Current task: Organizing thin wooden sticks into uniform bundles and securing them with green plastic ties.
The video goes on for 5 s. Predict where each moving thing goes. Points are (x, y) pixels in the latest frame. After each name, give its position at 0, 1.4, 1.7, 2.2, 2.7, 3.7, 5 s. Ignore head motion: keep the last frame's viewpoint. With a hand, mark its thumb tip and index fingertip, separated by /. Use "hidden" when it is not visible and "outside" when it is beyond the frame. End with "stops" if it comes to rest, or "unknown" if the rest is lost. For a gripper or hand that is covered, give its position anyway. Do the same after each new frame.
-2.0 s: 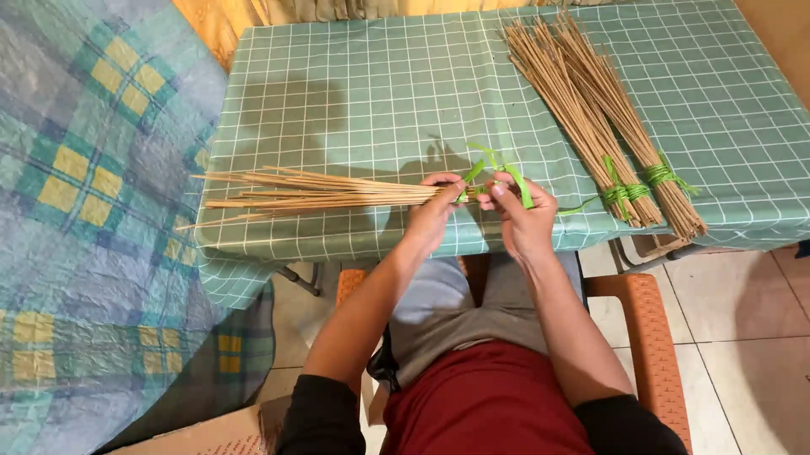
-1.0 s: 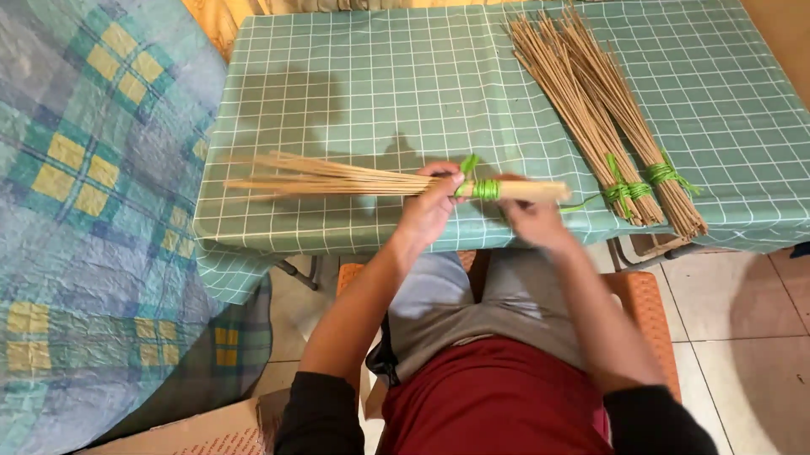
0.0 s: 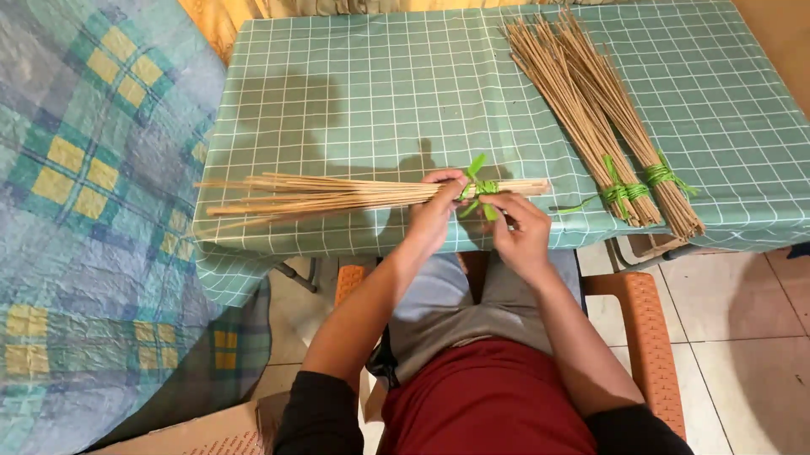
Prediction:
bundle of thin wooden sticks: (377, 193) (370, 188) (363, 195) (361, 200) (355, 193) (349, 180) (344, 179)
left hand: (464, 178)/(460, 172) (459, 180)/(458, 171) (468, 189)/(467, 179) (476, 202)/(470, 182) (472, 190)/(466, 183) (474, 187)/(468, 180) (475, 184)/(469, 179)
right hand: (494, 203)/(482, 199) (467, 183)/(472, 175) (477, 187)/(475, 181) (483, 186)/(492, 174) (476, 189)/(480, 183) (484, 191)/(473, 185) (479, 195)/(484, 186)

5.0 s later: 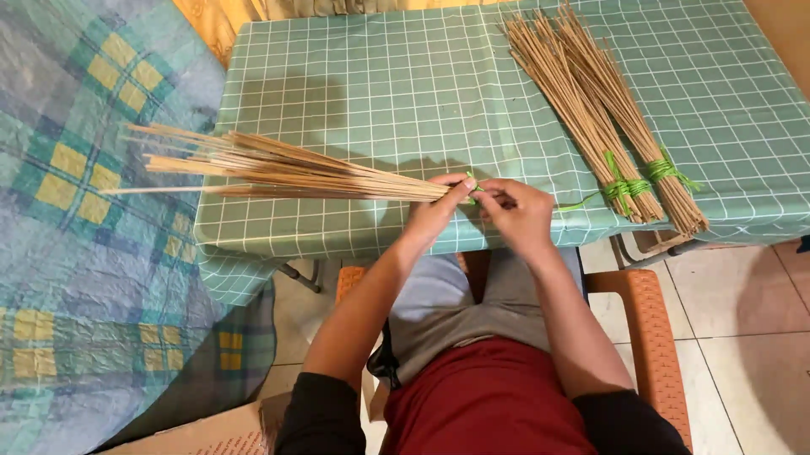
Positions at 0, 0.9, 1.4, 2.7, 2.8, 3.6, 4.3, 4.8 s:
bundle of thin wooden sticks: (342, 179) (336, 176) (332, 179) (357, 175) (357, 175) (351, 171) (356, 179) (353, 165)
left hand: (474, 182)/(469, 177) (488, 190)/(486, 186) (483, 190)/(483, 186) (467, 187)/(465, 189) (465, 187)/(465, 190) (466, 189)/(466, 188) (459, 171)/(455, 177) (464, 178)/(457, 182)
right hand: (478, 193)/(482, 184) (492, 199)/(486, 185) (492, 193)/(485, 169) (496, 189)/(494, 177) (498, 189)/(500, 172) (482, 206)/(477, 192) (500, 192)/(498, 194) (507, 196)/(502, 195)

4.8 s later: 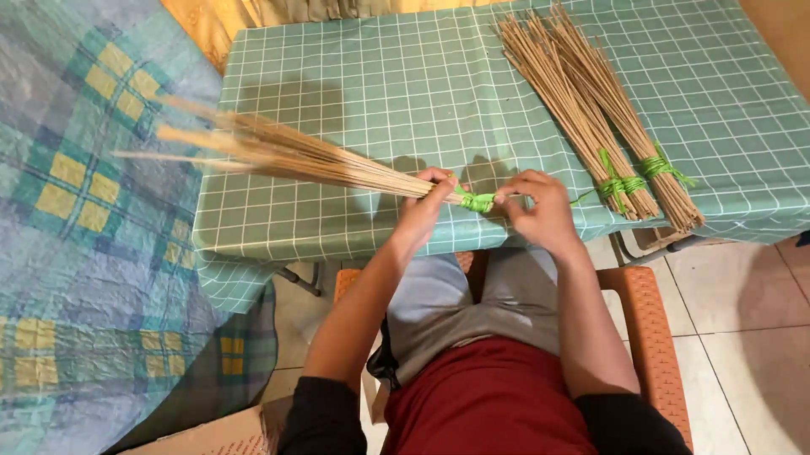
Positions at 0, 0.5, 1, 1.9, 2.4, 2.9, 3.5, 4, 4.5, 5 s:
bundle of thin wooden sticks: (348, 169) (350, 157) (362, 166) (374, 159) (524, 106) (551, 124) (559, 140) stops
bundle of thin wooden sticks: (621, 112) (621, 112) (621, 112) (621, 112) (621, 112) (621, 112) (626, 117) (637, 112) (649, 91) (382, 168)
green plastic tie: (476, 201) (470, 202) (477, 206) (477, 213) hidden hidden (600, 191) stops
green plastic tie: (656, 166) (656, 166) (656, 166) (656, 166) (656, 166) (656, 166) (659, 167) (665, 167) (686, 143) (497, 185)
left hand: (459, 179)/(453, 183) (455, 177)/(447, 182) (459, 181)/(450, 185) (462, 189)/(457, 182) (444, 174)/(452, 171) (443, 178)/(450, 175) (447, 182)/(453, 177) (448, 181)/(454, 177) (449, 185)/(455, 179) (454, 183)/(467, 164)
right hand: (502, 197)/(497, 196) (483, 199)/(484, 202) (495, 199)/(494, 202) (460, 217)/(454, 178) (563, 168)/(551, 142) (581, 184)/(571, 168) (631, 177)/(676, 160) (635, 171)/(673, 170) (662, 150)/(689, 156) (489, 200)/(506, 172)

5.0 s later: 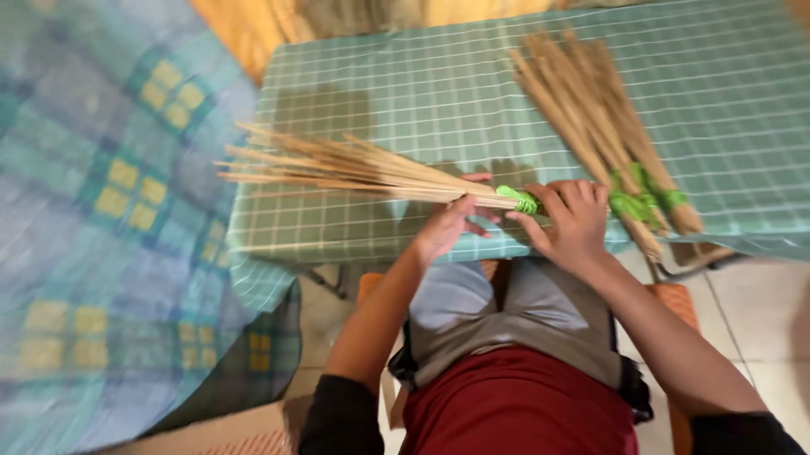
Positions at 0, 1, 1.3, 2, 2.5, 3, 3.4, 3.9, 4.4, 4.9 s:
bundle of thin wooden sticks: (405, 179) (405, 221) (404, 222) (400, 224) (395, 222) (404, 227) (402, 224) (410, 222) (412, 215) (418, 199)
green plastic tie: (518, 200) (521, 199) (522, 207) (528, 209) (516, 186) (527, 199) (524, 200) (529, 200) (527, 191) (504, 167)
left hand: (475, 197)/(489, 177) (501, 201)/(504, 195) (505, 201)/(505, 199) (516, 207)/(513, 203) (491, 188)/(493, 185) (505, 201)/(507, 196) (503, 203)/(505, 196) (505, 201)/(505, 199) (497, 191)/(497, 190) (448, 170)/(464, 173)
right hand: (509, 214)/(528, 187) (533, 205)/(533, 202) (537, 214)/(537, 208) (535, 218)/(543, 217) (541, 202)/(542, 199) (538, 203)/(539, 201) (533, 210)/(535, 207) (528, 213)/(536, 215) (521, 218)/(516, 200) (537, 211)/(550, 195)

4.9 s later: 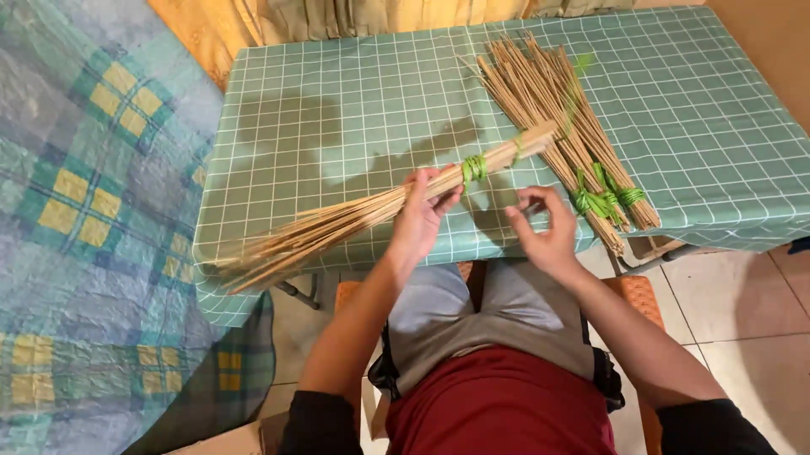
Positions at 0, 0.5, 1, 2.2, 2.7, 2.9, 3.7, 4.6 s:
bundle of thin wooden sticks: (556, 157) (556, 157) (556, 157) (556, 157) (556, 157) (556, 157) (552, 151) (448, 146)
bundle of thin wooden sticks: (392, 202) (411, 216) (350, 200) (371, 200) (357, 196) (358, 194) (383, 174) (393, 165)
green plastic tie: (591, 202) (591, 202) (591, 202) (591, 202) (591, 202) (591, 202) hidden (537, 206)
green plastic tie: (475, 168) (533, 188) (609, 150) (666, 108) stops
left hand: (420, 173)/(436, 175) (470, 194)/(482, 197) (419, 177)/(421, 182) (441, 190)/(443, 194) (445, 191)/(448, 196) (447, 190)/(452, 194) (424, 156)/(432, 170) (470, 188)/(476, 180)
right hand: (507, 209)/(519, 193) (523, 193)/(531, 189) (619, 111)/(614, 116) (600, 129)/(597, 112) (482, 217)/(475, 193) (491, 213)/(481, 199) (567, 184)/(583, 184) (521, 198)/(529, 185)

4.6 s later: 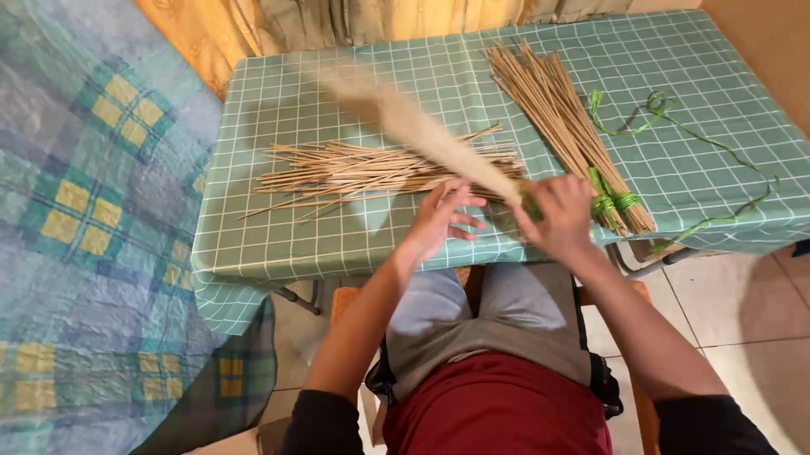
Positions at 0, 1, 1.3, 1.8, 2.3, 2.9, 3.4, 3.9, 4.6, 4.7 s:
bundle of thin wooden sticks: (443, 148) (387, 238) (385, 237) (384, 239) (380, 219) (403, 225) (384, 214) stops
green plastic tie: (532, 206) (500, 207) (502, 212) (510, 206) (502, 185) (536, 176) (578, 146) (809, 24) (704, 176) (704, 176)
left hand: (465, 189)/(471, 182) (466, 209)/(474, 207) (468, 210)/(474, 207) (470, 210)/(477, 208) (436, 197)/(447, 196) (444, 200)/(458, 200) (417, 192)/(430, 191) (425, 197)/(436, 198) (437, 201)/(445, 204) (436, 201)/(443, 203)
right hand: (516, 198)/(523, 186) (513, 211)/(511, 207) (519, 221)/(513, 210) (527, 212)/(517, 201) (532, 190)/(548, 178) (533, 186)/(593, 158) (602, 145)/(606, 135) (800, 10)/(792, 13) (620, 129)/(629, 113) (605, 134)/(611, 123)

